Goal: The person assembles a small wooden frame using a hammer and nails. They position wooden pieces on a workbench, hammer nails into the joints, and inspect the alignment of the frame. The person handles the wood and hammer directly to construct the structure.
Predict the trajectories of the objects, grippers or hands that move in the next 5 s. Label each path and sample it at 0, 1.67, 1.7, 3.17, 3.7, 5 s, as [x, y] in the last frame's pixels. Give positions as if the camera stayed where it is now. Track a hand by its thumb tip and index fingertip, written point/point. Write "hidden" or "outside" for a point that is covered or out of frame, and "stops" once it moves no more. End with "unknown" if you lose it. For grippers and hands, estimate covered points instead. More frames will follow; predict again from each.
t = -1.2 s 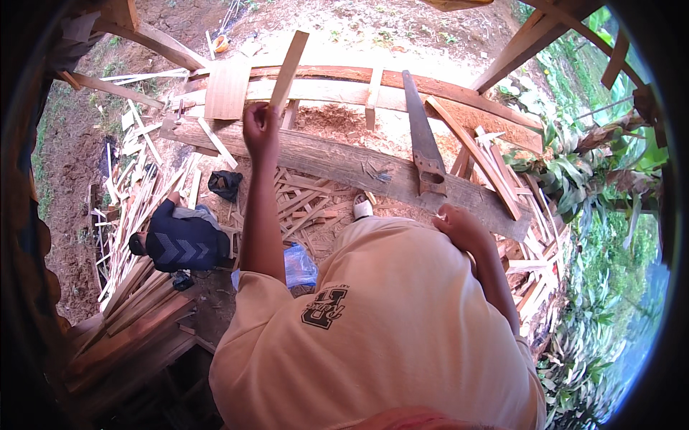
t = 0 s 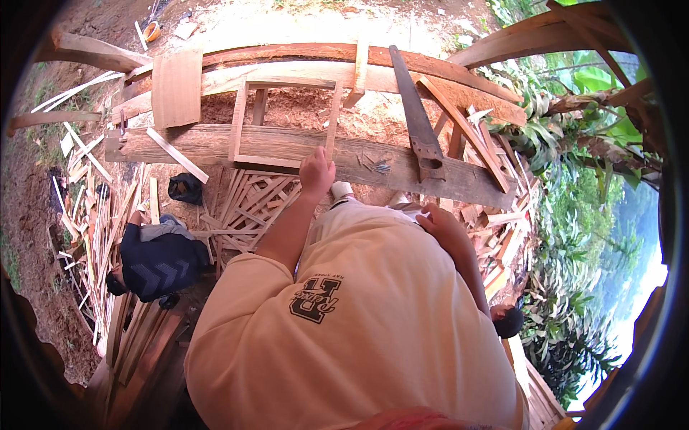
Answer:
L-shaped wooden piece: [360, 70] [360, 70] [360, 70] [360, 70] [353, 64] [262, 47]
L-shaped wooden piece: hidden [334, 149] [334, 149] [382, 216] [499, 176] [446, 203]
left hand: [334, 165]/[326, 154] [342, 264]/[319, 263] [341, 266]/[318, 265] [286, 249]/[269, 246] [356, 97]/[341, 83] [236, 42]/[247, 42]
right hand: [421, 219]/[426, 215] [379, 196]/[380, 193] [375, 193]/[375, 189] [420, 206]/[416, 206] [496, 225]/[496, 218] [446, 235]/[447, 227]

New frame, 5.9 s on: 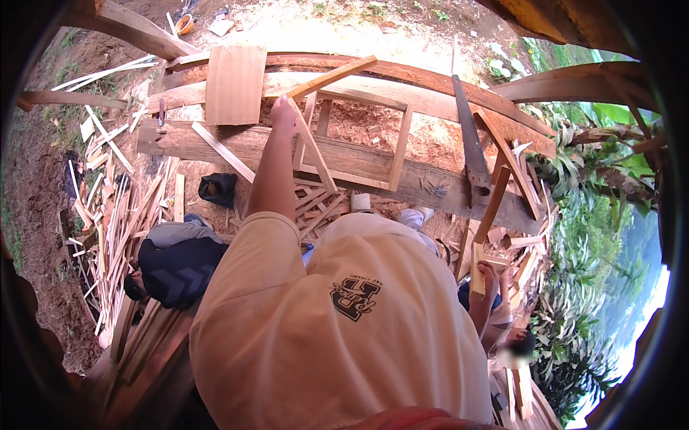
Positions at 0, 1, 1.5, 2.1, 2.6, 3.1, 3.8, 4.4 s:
L-shaped wooden piece: [301, 99] [299, 122] [301, 122] [303, 123] stops
L-shaped wooden piece: [479, 239] [462, 220] [459, 225] [463, 225] [464, 227] [462, 232] [455, 222] [466, 215]
left hand: [284, 97]/[290, 95] [290, 157]/[294, 151] [292, 158]/[296, 151] [289, 160]/[295, 154] [294, 151]/[286, 156] [302, 144]/[296, 151] [304, 148]/[300, 147] [310, 153]/[297, 150]
right hand: [484, 266]/[482, 261] [471, 245]/[469, 239] [468, 247]/[465, 243] [467, 246]/[465, 240] [468, 247]/[465, 242] [470, 250]/[468, 245] [464, 243]/[462, 238] [467, 237]/[464, 233]

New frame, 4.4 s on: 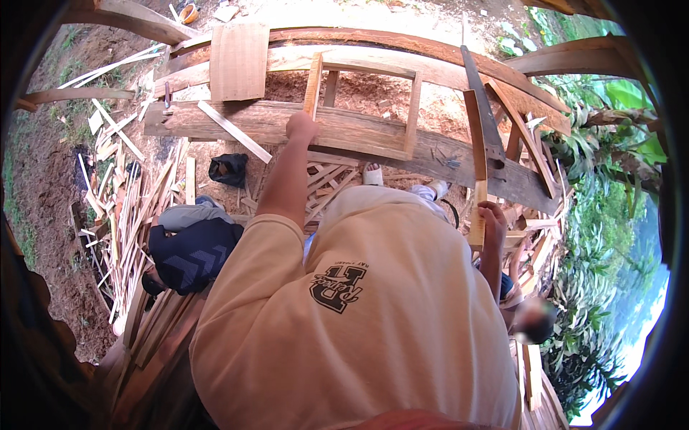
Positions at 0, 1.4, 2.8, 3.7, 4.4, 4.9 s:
L-shaped wooden piece: [480, 183] [492, 114] stops
left hand: [318, 126]/[305, 124] [302, 142]/[305, 131] [321, 153]/[316, 129] [323, 118]/[310, 116] [326, 110]/[316, 109] [310, 117]/[299, 120]
right hand: [482, 210]/[479, 205] [475, 135]/[477, 132] [395, 146]/[390, 133] [397, 148]/[394, 139] [392, 157]/[391, 152] [375, 164]/[375, 161]

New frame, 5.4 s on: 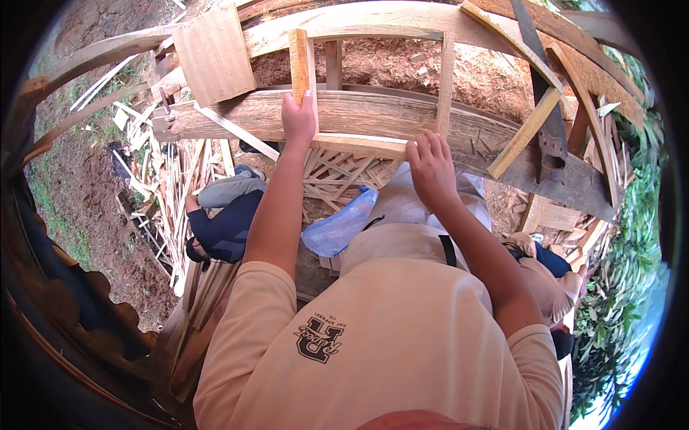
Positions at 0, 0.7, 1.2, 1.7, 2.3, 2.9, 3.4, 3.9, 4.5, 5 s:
rectangular wooden frame: [377, 90] [376, 88] [377, 80] [372, 76] [374, 81] [375, 89] stops
L-shaped wooden piece: [299, 73] [303, 76] [302, 89] stops
L-shaped wooden piece: [552, 95] [552, 95] [552, 95] [552, 95] [552, 95] [553, 77] [467, 12] [470, 24] stops
left hand: [308, 92]/[301, 99] [339, 137]/[321, 113] [383, 142]/[383, 135] [376, 137]/[378, 126] [381, 144]/[382, 130] [388, 154]/[387, 139] [387, 159]/[387, 143] [388, 161]/[387, 144] [387, 158]/[388, 140] [388, 156]/[388, 137]
right hand: [414, 157]/[414, 146] [466, 171]/[476, 143] [501, 230]/[514, 220] [511, 193]/[519, 186] [509, 170]/[517, 169] [515, 121]/[524, 128] [466, 31]/[478, 31] [540, 160]/[556, 151] [546, 179]/[559, 167] [547, 176]/[558, 162]

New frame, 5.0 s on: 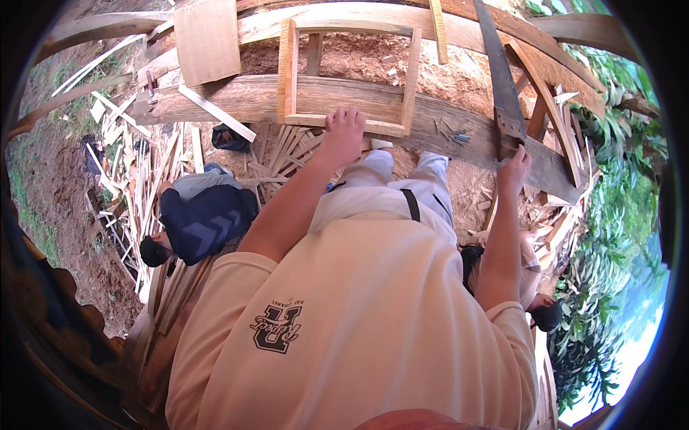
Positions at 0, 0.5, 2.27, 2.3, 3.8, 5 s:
L-shaped wooden piece: [437, 19] outside [404, 27] [406, 28] [414, 37] [401, 26]
left hand: [359, 138]/[360, 121] [365, 140]/[364, 119] [371, 136]/[374, 116] stops
right hand: [510, 160]/[520, 146] [445, 54]/[462, 46] [421, 101]/[434, 104] [421, 102]/[434, 104] [411, 117]/[427, 108] [421, 71]/[433, 76]

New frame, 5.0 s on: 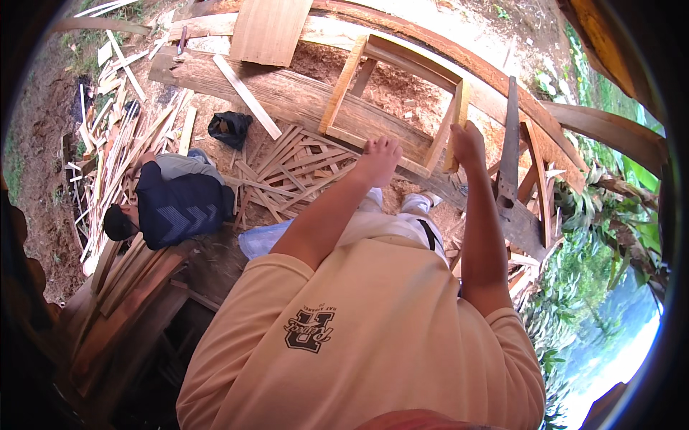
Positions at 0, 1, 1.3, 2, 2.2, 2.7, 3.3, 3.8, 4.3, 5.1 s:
L-shaped wooden piece: [462, 86] [465, 87] [471, 90] [466, 88] [466, 89] [464, 89] [484, 123] [487, 192] [498, 125] [488, 99]
left hand: [386, 168]/[395, 155] [386, 170]/[394, 153] [386, 170]/[395, 153] [386, 169]/[393, 154] [386, 171]/[394, 154] [385, 171]/[394, 152] [391, 174]/[396, 145] [447, 162]/[459, 153] [477, 154]/[461, 159] [408, 151]/[383, 118]
right hand: [454, 125]/[459, 132] [454, 126]/[459, 133] [460, 129]/[463, 137] [454, 129]/[459, 135] [452, 131]/[456, 136] [447, 131]/[453, 135] [473, 166]/[467, 171] [499, 236]/[495, 240] [500, 194]/[486, 196] [472, 144]/[473, 151]

